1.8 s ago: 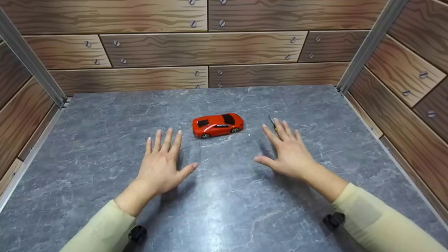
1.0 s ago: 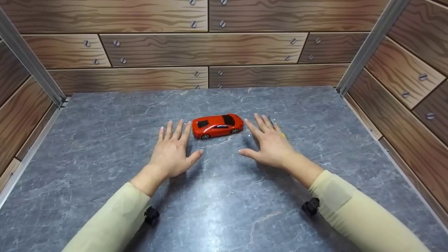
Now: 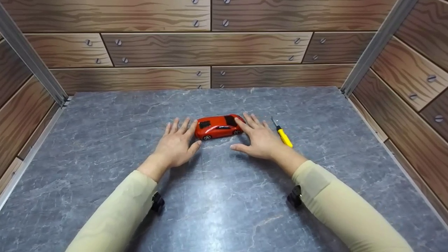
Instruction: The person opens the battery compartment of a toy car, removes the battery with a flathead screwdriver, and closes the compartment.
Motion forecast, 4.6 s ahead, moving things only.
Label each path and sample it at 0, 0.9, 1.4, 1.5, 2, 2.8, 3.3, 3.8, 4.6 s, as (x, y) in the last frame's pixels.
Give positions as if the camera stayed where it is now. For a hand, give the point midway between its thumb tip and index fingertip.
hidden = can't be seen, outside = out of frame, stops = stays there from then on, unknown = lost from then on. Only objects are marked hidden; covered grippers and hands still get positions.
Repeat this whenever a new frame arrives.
red toy car: (220, 127) (219, 130) (219, 139) (219, 141) (223, 150) (226, 159) (228, 164) stops

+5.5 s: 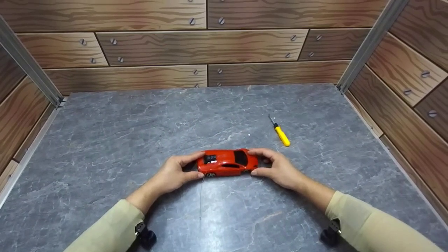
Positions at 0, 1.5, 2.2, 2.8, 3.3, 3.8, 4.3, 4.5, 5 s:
red toy car: (227, 162) (228, 152) (228, 155) (228, 155) (228, 156) (227, 156) stops
left hand: (212, 165) (209, 153) (209, 150) (209, 150) (209, 152) (208, 154) (210, 155) stops
right hand: (255, 164) (259, 152) (261, 150) (262, 151) (260, 154) (259, 153) (257, 154) stops

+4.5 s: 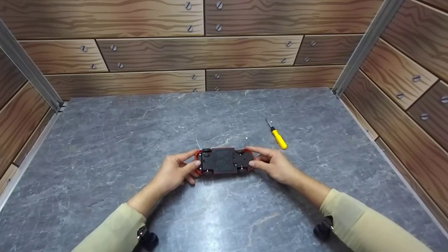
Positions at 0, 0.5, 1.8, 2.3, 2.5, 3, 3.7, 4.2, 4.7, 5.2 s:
left hand: (208, 159) (209, 160) (205, 167) (208, 174) (209, 177) (213, 185) (222, 197) (229, 202) unknown
right hand: (253, 158) (253, 158) (251, 169) (248, 175) (248, 175) (246, 163) (241, 153) (235, 150) (231, 149) (230, 148)

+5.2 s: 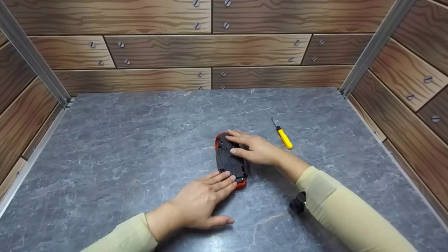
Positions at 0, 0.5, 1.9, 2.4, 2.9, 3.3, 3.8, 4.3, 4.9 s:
left hand: (242, 202) (241, 195) (228, 159) stops
right hand: (235, 147) (237, 142) (242, 149) (241, 151) stops

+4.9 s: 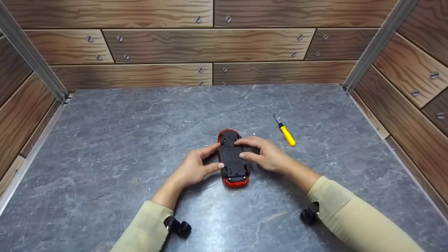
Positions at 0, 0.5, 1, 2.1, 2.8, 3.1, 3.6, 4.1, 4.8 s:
black battery cover: (232, 155) (232, 155) (233, 155) (233, 153) (233, 152) (234, 147) (247, 132) (259, 128) (256, 135)
right hand: (244, 151) (243, 152) (244, 152) (244, 149) (245, 147) (247, 145) (261, 136) (272, 134) (268, 140)

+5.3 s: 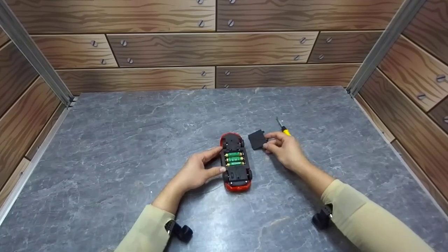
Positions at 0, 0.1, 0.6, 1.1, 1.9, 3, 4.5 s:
right hand: (270, 145) (270, 145) (269, 145) (269, 146) (282, 135) (290, 136) (295, 134)

